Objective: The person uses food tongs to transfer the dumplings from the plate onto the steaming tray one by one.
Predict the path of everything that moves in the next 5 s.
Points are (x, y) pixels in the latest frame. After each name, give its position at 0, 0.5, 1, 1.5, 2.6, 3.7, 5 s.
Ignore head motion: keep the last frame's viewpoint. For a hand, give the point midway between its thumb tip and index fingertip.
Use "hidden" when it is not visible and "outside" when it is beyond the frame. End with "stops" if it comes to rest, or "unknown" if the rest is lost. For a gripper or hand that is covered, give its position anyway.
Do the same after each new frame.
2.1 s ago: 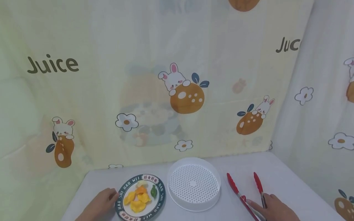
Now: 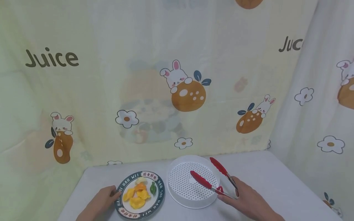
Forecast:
red-tipped metal tongs: (217, 182) (197, 183) (176, 188) (165, 193) (168, 187) (200, 181) (187, 179)
green dumpling: (153, 188) (153, 188) (153, 188) (153, 188) (153, 177) (186, 172) (188, 176)
right hand: (230, 186) (211, 187) (188, 190) (178, 197) (180, 191) (210, 186) (199, 181)

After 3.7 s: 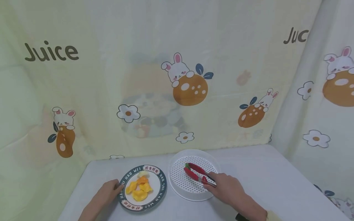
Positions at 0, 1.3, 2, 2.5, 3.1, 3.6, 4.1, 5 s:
red-tipped metal tongs: (202, 176) (189, 173) (164, 190) (158, 193) (161, 192) (160, 187) (175, 183) (195, 181)
yellow dumpling: (145, 187) (145, 187) (145, 187) (145, 187) (145, 185) (144, 179) (157, 173) (180, 175)
right hand: (211, 180) (201, 175) (176, 193) (172, 197) (173, 198) (174, 192) (186, 188) (206, 187)

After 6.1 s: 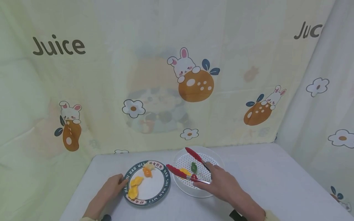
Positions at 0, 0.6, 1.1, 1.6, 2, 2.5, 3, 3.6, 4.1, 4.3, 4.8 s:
red-tipped metal tongs: (192, 169) (170, 170) (160, 178) (160, 180) (161, 180) (165, 175) (185, 171) (212, 168) (214, 170) (214, 170) (213, 163)
orange dumpling: (147, 173) (147, 173) (147, 173) (146, 171) (146, 171) (149, 166) (170, 161) (197, 157) (199, 160) stops
right hand: (204, 173) (185, 173) (172, 183) (172, 185) (173, 185) (177, 181) (198, 177) (222, 175) (225, 177) (225, 177) (224, 168)

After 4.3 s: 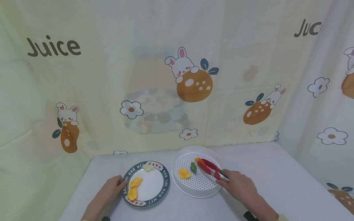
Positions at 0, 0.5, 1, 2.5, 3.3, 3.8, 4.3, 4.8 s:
red-tipped metal tongs: (213, 171) (212, 164) (204, 164) (160, 171) (159, 176) (160, 173) (171, 171) (190, 169)
pale white dumpling: (147, 168) (147, 168) (147, 168) (147, 168) (146, 170) (146, 166) (156, 164) (175, 160)
right hand: (225, 177) (223, 169) (216, 168) (174, 174) (171, 179) (172, 177) (182, 175) (200, 174)

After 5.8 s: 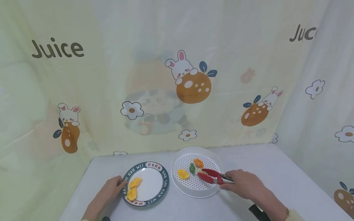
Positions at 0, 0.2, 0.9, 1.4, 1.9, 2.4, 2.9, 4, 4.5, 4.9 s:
red-tipped metal tongs: (215, 177) (214, 177) (213, 170) (202, 163) (181, 170) (158, 181) (150, 180) (152, 180) (163, 178) (178, 174)
yellow dumpling: (135, 182) (135, 182) (135, 182) (135, 182) (135, 182) (135, 182) (135, 182) (138, 177) (148, 172) (163, 168)
right hand: (227, 181) (226, 181) (224, 175) (216, 166) (195, 173) (172, 182) (163, 182) (164, 184) (175, 183) (189, 179)

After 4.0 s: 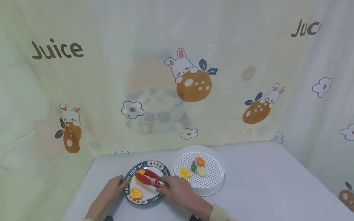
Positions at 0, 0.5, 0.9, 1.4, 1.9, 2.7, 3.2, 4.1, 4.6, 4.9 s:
red-tipped metal tongs: (153, 179) (164, 177) (180, 173) (192, 168) (195, 164) (196, 163) (196, 163) (165, 187) (159, 196) (155, 198)
yellow dumpling: (140, 176) (150, 171) (164, 167) (178, 162) (183, 160) stops
right hand: (165, 183) (177, 182) (190, 178) (202, 173) (205, 169) (207, 168) (208, 167) (180, 190) (173, 197) (167, 198)

